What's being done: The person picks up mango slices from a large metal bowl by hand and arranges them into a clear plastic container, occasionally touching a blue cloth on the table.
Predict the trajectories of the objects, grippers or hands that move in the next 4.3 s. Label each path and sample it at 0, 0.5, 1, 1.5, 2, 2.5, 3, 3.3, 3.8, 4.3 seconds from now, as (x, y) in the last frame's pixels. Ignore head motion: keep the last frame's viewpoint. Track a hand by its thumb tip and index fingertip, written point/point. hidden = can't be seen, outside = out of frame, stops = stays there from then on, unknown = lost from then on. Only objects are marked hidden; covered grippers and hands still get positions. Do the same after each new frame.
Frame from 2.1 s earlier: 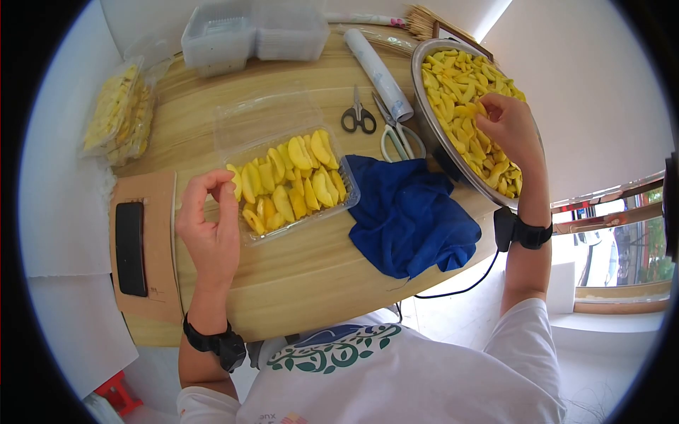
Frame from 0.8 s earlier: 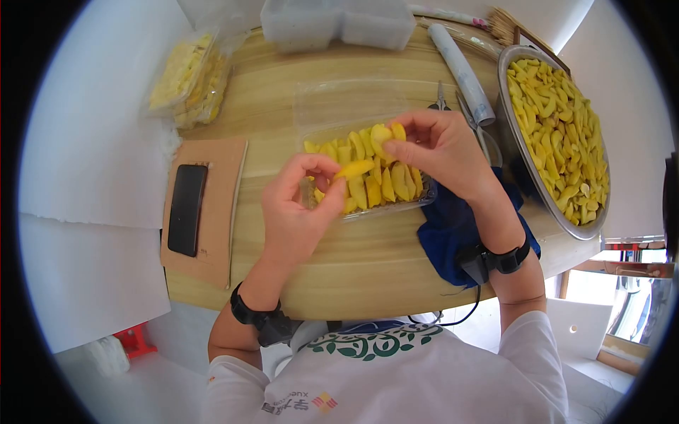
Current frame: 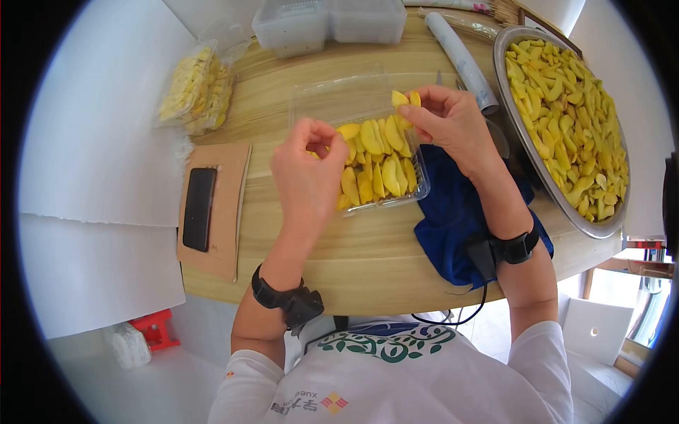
yellow mango slice: (348, 130) (348, 133) (348, 143) (349, 144) (346, 140) (350, 140) (355, 141) (356, 139) stops
wide yellow mango slice: (400, 101) (394, 106) (393, 108) (392, 109) (391, 109) (390, 109) (389, 108) (383, 106) (380, 112) (379, 113)
slender yellow mango slice: (415, 100) (410, 104) (409, 105) (407, 105) (407, 106) (406, 107) (405, 106) (399, 102) (396, 105) (396, 106)
left hand: (342, 138)/(335, 139) (342, 143)/(336, 143) (340, 161)/(333, 138) (354, 166)/(350, 134) (346, 153)/(346, 141) (359, 151)/(358, 142) (360, 156)/(359, 133) (363, 155)/(363, 131) (354, 148)/(350, 140) (354, 154)/(355, 151)
right hand: (406, 110)/(404, 109) (400, 117)/(397, 111) (400, 117)/(397, 113) (400, 117)/(396, 114) (398, 119)/(396, 115) (397, 118)/(395, 116) (396, 118)/(394, 116) (389, 113)/(389, 113) (387, 115)/(388, 118) (387, 117)/(388, 120)

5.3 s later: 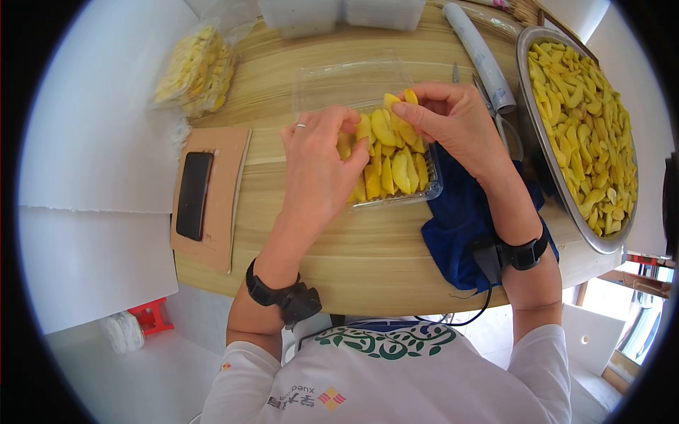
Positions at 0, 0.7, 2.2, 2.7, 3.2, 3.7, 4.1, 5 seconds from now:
wide yellow mango slice: (393, 104) (393, 103) (382, 127) stops
slender yellow mango slice: (411, 98) (411, 97) (402, 111) (404, 110) (409, 104) (417, 97) (410, 95) (372, 120)
left hand: (364, 144)/(357, 123) (365, 154)/(362, 124) (338, 144)/(347, 134) (355, 147)/(361, 136) (364, 157)/(357, 128) (357, 158)/(354, 127) (345, 142)/(340, 116) (358, 140)/(353, 121)
right hand: (400, 109)/(401, 111) (400, 109)/(399, 111) (392, 123)/(392, 121) (395, 121)/(396, 122) (399, 115)/(400, 115) (403, 107)/(403, 106) (417, 101)/(414, 90) (389, 117)/(388, 108)

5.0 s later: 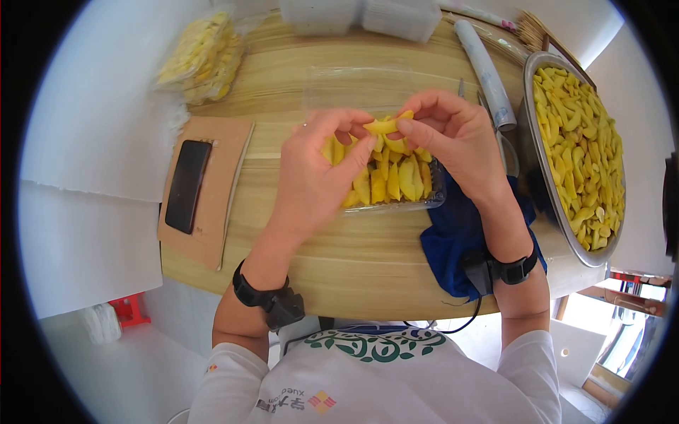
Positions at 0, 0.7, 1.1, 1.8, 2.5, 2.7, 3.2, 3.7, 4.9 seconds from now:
slender yellow mango slice: (387, 125) (395, 116) (403, 133) stops
left hand: (373, 143)/(369, 124) (387, 111)/(388, 106) (408, 118)/(405, 117) (409, 113)/(407, 109) (396, 121)/(398, 114) (396, 134)/(404, 119) (459, 252)/(464, 237) (453, 235)/(463, 226) (454, 246)/(468, 230)
right hand: (407, 124)/(406, 115) (445, 90)/(438, 97) (447, 90)/(439, 92) (447, 89)/(439, 92) (454, 82)/(444, 78) (477, 89)/(467, 80) (476, 203)/(474, 186) (469, 198)/(482, 193) (516, 222)/(513, 192)

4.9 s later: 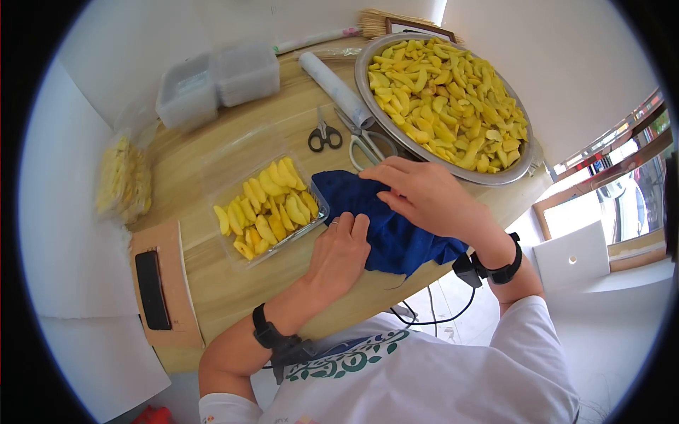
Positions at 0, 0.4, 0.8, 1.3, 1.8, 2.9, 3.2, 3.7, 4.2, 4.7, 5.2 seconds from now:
golden mango slice: hidden hidden hidden (440, 81) (425, 95) (273, 210) (255, 219) (264, 214) (272, 222) (267, 226) (263, 223)
left hand: (365, 242)/(367, 224) (365, 238)/(367, 222) (365, 237)/(367, 223) (365, 236)/(367, 222) (364, 236)/(366, 223) (365, 238)/(365, 224) (367, 237)/(367, 222) (366, 237)/(366, 223) (367, 234)/(364, 224) (369, 228)/(360, 235) (366, 234)/(364, 223)
right hand: (391, 196)/(372, 176) (455, 106)/(452, 98) (449, 91)/(442, 79) (442, 92)/(441, 79) (440, 101)/(437, 89) (285, 206)/(274, 193) (260, 212)/(255, 201) (269, 203)/(270, 200) (267, 209)/(267, 206) (260, 212)/(260, 210) (268, 215)/(261, 205)

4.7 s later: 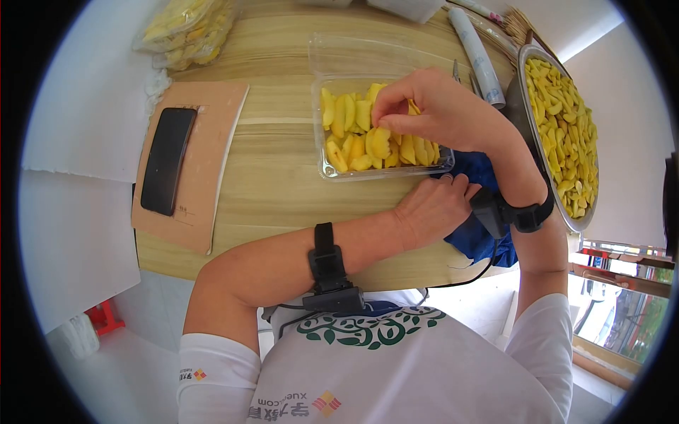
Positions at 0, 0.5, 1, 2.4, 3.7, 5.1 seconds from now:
left hand: (467, 200)/(453, 201) (462, 204)/(468, 193) (469, 200)/(478, 185) (460, 206)/(470, 197) stops
right hand: (394, 124)/(389, 121) (404, 132)/(402, 117) (403, 146)/(398, 129) (577, 163)/(579, 158) (574, 151)/(574, 138) (587, 135)/(586, 132)

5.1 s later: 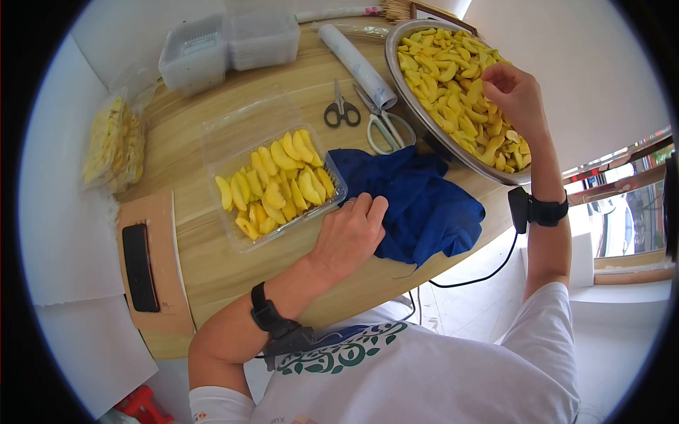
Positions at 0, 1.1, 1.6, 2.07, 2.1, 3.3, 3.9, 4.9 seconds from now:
pale yellow mango slice: hidden (285, 194) (289, 197) (288, 201) (288, 201) (271, 197) (264, 212) (264, 212)
right hand: (490, 83)/(489, 79) (295, 176)/(298, 172) (286, 174)/(296, 169) (293, 175)/(298, 170) (293, 175)/(298, 171) (280, 172)/(283, 169) (271, 193)/(269, 190) (279, 177)/(272, 170)

